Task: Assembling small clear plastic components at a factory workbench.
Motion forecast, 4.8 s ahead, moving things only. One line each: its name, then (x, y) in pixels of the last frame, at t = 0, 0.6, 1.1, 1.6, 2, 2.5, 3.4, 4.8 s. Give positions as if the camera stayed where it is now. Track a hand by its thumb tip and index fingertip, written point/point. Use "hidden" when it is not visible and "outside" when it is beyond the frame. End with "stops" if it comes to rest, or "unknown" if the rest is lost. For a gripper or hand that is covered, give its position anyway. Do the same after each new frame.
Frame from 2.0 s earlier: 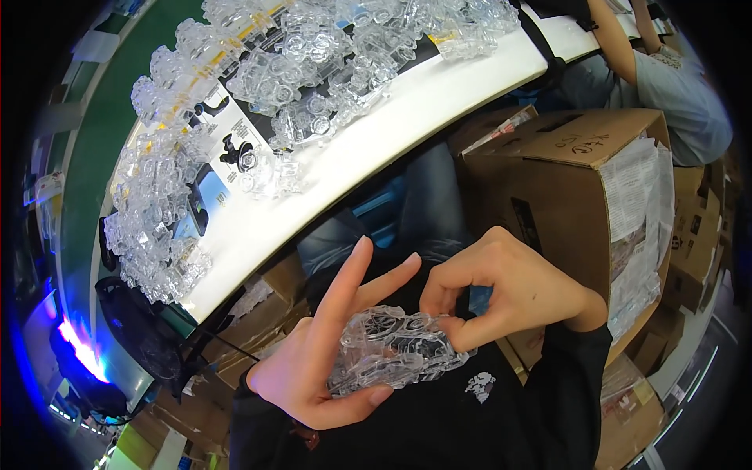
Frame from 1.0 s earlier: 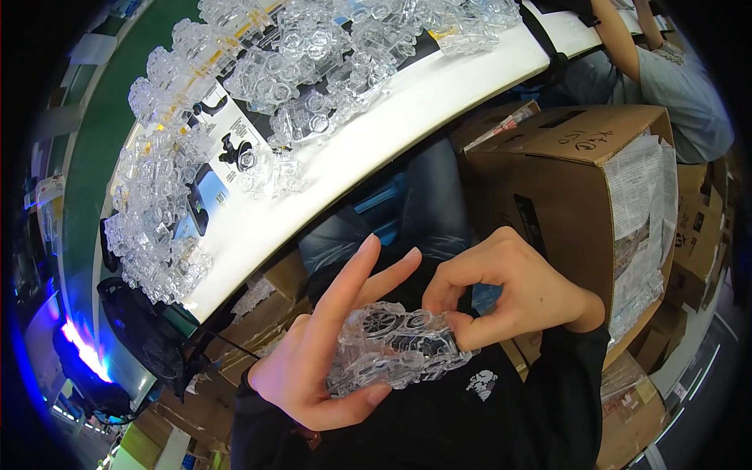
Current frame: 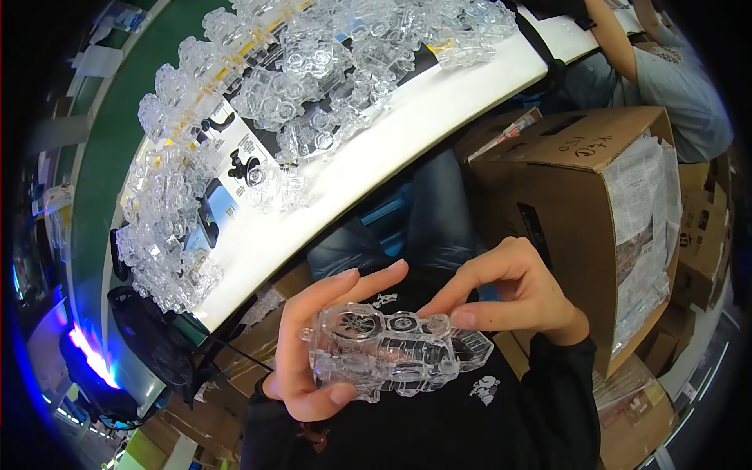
clear plastic toy locomotive: (396, 350) (397, 347) (396, 349) (399, 300) (421, 296) (436, 289) (427, 283) (412, 229)
right hand: (459, 323)/(433, 311) (458, 319)/(434, 305) (457, 319)/(433, 308) (451, 273)/(437, 263) (450, 278)/(439, 265) (438, 265)/(429, 252) (415, 264)/(409, 270) (458, 256)/(432, 207)

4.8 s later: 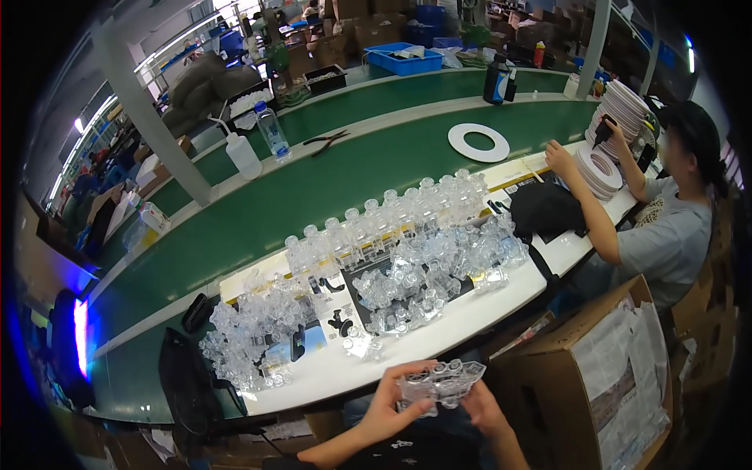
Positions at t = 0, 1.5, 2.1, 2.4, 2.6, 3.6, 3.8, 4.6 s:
clear plastic toy locomotive: (441, 385) (432, 431) (423, 454) (410, 467) outside (368, 439) (366, 422) (409, 411)
left hand: (432, 404)/(426, 370) (412, 415)/(413, 410) (400, 437)/(401, 434) (385, 451)/(381, 446) (378, 468)/(371, 461) (353, 425)/(338, 418) (348, 406)/(330, 405) (393, 394)/(378, 394)
right hand: (466, 407)/(455, 378) (439, 440)/(453, 418) (435, 461)/(445, 443) outside/(433, 452) outside/(420, 463) (384, 440)/(383, 425) (377, 422)/(380, 404) (424, 410)/(422, 391)

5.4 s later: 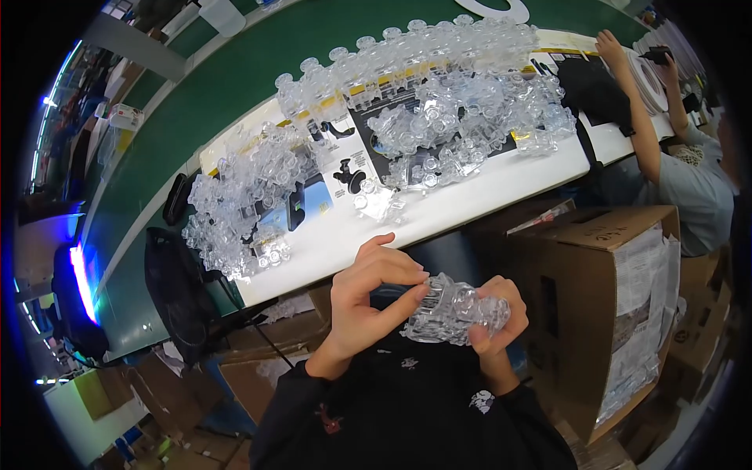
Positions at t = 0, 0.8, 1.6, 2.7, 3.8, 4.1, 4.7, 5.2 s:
clear plastic toy locomotive: (452, 313) (452, 349) (444, 343) (437, 310) (318, 255) (315, 261) (310, 268) (302, 268)
clear plastic toy locomotive: (293, 100) (293, 100) (293, 100) (293, 100) (286, 96) (258, 68) outside outside
left hand: (420, 291)/(419, 278) (420, 336)/(422, 330) (391, 298)/(300, 223) (437, 348)/(425, 252) (278, 231)/(333, 203) (277, 227)/(336, 207) (277, 229)/(327, 215) (277, 229)/(319, 212)
right hand: (464, 325)/(478, 291) (467, 347)/(473, 347) (453, 367)/(468, 328) (451, 320)/(462, 289) (305, 99)/(286, 95) (281, 73)/(256, 66) outside outside

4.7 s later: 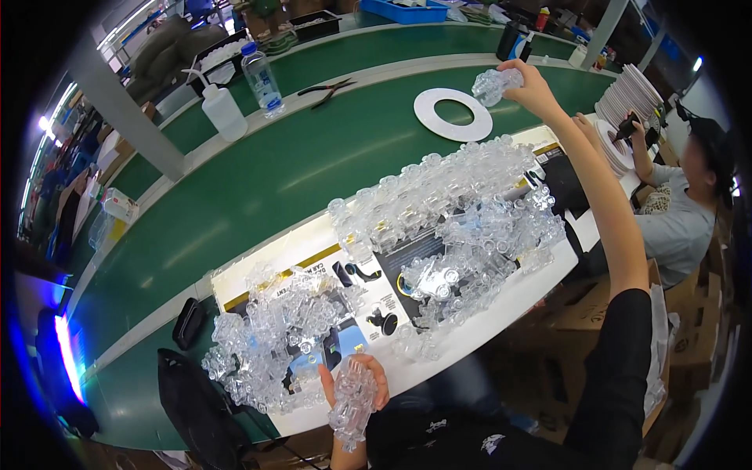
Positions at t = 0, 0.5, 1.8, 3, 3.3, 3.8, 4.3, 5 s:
clear plastic toy locomotive: (496, 85) (491, 89) (483, 92) (490, 109) (480, 115) (472, 118) (465, 116) (458, 112)
left hand: (310, 366)/(364, 355) (311, 366)/(357, 354) (303, 382)/(347, 366) (310, 378)/(354, 366) (310, 380)/(353, 367) (308, 381)/(352, 367) (308, 381)/(351, 366) (308, 375)/(350, 360)
right hand: (503, 95)/(499, 71) (493, 88)/(505, 73) (487, 80)/(501, 86) (486, 88)/(504, 96) (472, 93)/(492, 97) (464, 95)/(482, 97) (457, 96)/(473, 96) (451, 86)/(475, 82)

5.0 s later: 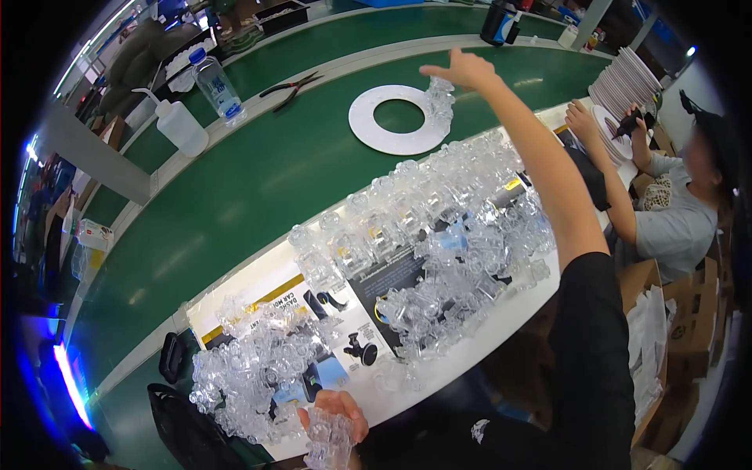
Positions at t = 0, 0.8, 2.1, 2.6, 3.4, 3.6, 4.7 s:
clear plastic toy locomotive: (329, 438) (326, 425) (337, 429) (344, 430) (342, 429) (345, 430) (349, 420)
clear plastic toy locomotive: (438, 103) (408, 107) stops
small clear plastic train carriage: hidden (522, 201) (530, 115) (382, 80) (383, 88) (383, 88) (326, 111)
left hand: (290, 407)/(330, 393) (295, 390)/(334, 376) (309, 392)/(351, 382) (314, 399)/(354, 386) (316, 401)/(356, 386) (318, 400)/(358, 386) (320, 385)/(361, 373)
right hand: (428, 75)/(457, 68) (536, 213)/(519, 191) (555, 119)/(559, 112) (393, 73)/(397, 67) (391, 82)/(392, 76) (391, 83)/(390, 76) (245, 305)/(225, 295)

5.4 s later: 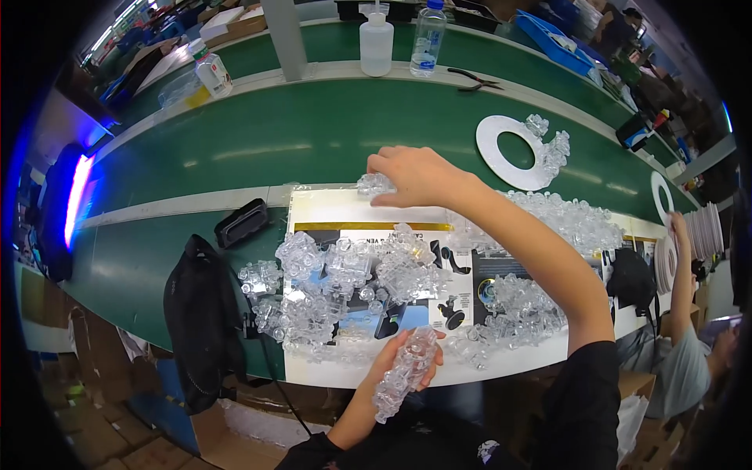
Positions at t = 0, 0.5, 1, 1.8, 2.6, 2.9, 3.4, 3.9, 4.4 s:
clear plastic toy locomotive: (405, 374) (399, 372) (394, 376) (393, 374) (393, 375) (391, 375) (381, 367) (527, 396) (530, 420)
small clear plastic train carriage: (375, 186) (384, 179) (444, 106) (488, 112) (480, 107) stops
left hand: (400, 329)/(441, 335) (394, 329)/(436, 336) (386, 332)/(430, 338) (379, 335)/(421, 339) (386, 333)/(429, 340) (381, 333)/(424, 338) (375, 325)/(418, 327) (511, 397)/(513, 361) (521, 410)/(529, 394)
right hand: (394, 192)/(376, 174) (389, 190)/(384, 170) (452, 103)/(455, 94) (492, 109)/(492, 105) (486, 107)/(484, 102) (482, 104)/(475, 100) (512, 290)/(515, 265) (512, 416)/(535, 377) (535, 431)/(539, 404)

